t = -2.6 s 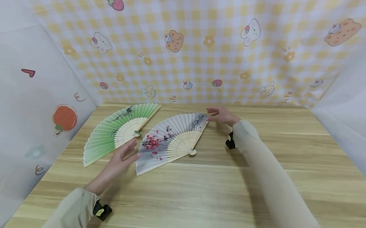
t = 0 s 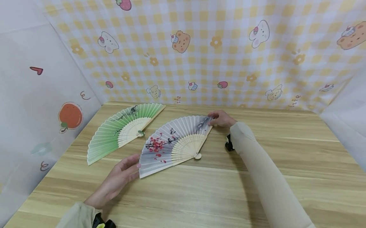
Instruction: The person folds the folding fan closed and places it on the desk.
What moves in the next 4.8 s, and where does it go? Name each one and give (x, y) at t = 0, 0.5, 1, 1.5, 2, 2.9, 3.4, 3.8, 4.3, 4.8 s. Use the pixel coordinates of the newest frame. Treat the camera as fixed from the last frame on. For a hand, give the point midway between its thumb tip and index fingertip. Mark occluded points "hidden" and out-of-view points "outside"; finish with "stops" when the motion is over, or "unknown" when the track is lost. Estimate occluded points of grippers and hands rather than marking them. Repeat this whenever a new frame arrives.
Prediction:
gray-white folding fan with red blossoms: (180, 139) (180, 139) (180, 141) (181, 142) (182, 142) (185, 142) (188, 141) (189, 140) (192, 140) (194, 142)
left hand: (136, 161) (135, 161) (135, 162) (136, 162) (135, 161) (139, 155) (142, 149) (143, 144) (146, 142) (151, 143)
right hand: (207, 120) (207, 121) (209, 122) (210, 123) (213, 125) (220, 127) (224, 129) (227, 131) (230, 133) (234, 138)

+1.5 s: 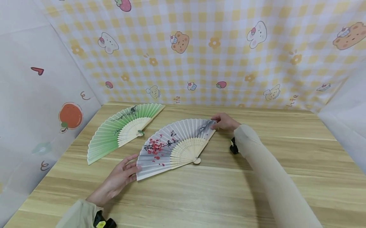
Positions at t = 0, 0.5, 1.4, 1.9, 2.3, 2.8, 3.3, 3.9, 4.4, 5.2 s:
gray-white folding fan with red blossoms: (180, 141) (181, 142) (184, 141) (187, 141) (189, 139) (191, 140) (193, 141) stops
left hand: (136, 161) (134, 160) (139, 154) (142, 148) (143, 144) (146, 141) (150, 142) stops
right hand: (209, 123) (212, 125) (219, 127) (223, 129) (226, 130) (229, 132) (232, 137) (236, 140) stops

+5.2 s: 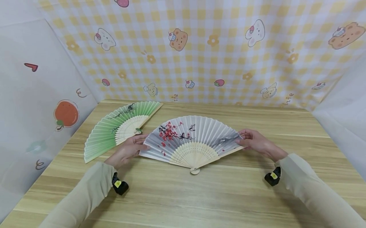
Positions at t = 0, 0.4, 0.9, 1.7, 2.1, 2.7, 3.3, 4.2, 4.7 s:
gray-white folding fan with red blossoms: (193, 140) (193, 139) (193, 139) (193, 137) (193, 136) (195, 136) (196, 129) (199, 125) (200, 122)
left hand: (147, 142) (146, 143) (146, 143) (145, 141) (144, 139) (146, 143) (145, 139) (147, 133) (147, 129)
right hand: (235, 139) (236, 138) (236, 139) (237, 139) (237, 139) (240, 134) (243, 129) (248, 126) (250, 123)

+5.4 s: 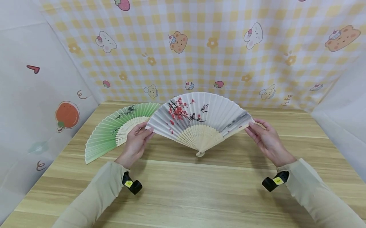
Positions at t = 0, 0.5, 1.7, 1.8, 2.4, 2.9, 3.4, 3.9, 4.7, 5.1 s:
gray-white folding fan with red blossoms: (200, 122) (200, 123) (202, 132) (203, 133) (204, 137) (205, 140) (206, 144) (207, 146) (206, 149) (206, 150)
left hand: (147, 127) (148, 124) (158, 125) (159, 124) (165, 125) (169, 125) (174, 126) (179, 126) (184, 125) (187, 124)
right hand: (251, 122) (250, 121) (246, 122) (245, 122) (240, 121) (239, 121) (236, 122) (232, 122) (226, 123) (224, 123)

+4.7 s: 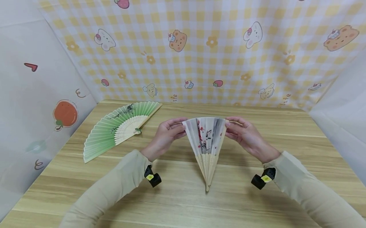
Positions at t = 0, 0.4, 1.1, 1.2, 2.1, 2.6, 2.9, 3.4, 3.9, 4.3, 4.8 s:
gray-white folding fan with red blossoms: (205, 148) (205, 149) (205, 151) (205, 151) (202, 154) stops
left hand: (183, 124) (186, 124) (191, 123) (191, 123) (194, 125) (197, 125) (197, 125) (199, 126) (199, 125) (200, 125) (202, 123)
right hand: (226, 122) (223, 122) (219, 124) (219, 124) (215, 125) (213, 125) (212, 125) (210, 127) (209, 128) (208, 126) (208, 124)

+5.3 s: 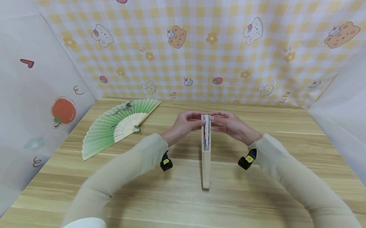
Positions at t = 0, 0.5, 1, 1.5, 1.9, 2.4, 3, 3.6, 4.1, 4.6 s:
gray-white folding fan with red blossoms: (206, 149) (211, 144) (210, 140) (209, 143) stops
left hand: (204, 118) (209, 115) (209, 114) (205, 121) (205, 123) (204, 123) (197, 116) (170, 120) (142, 127) (111, 132)
right hand: (208, 117) (212, 115) (213, 116) (211, 121) (211, 122) (212, 121) (210, 120) (196, 127) (184, 124) (166, 121)

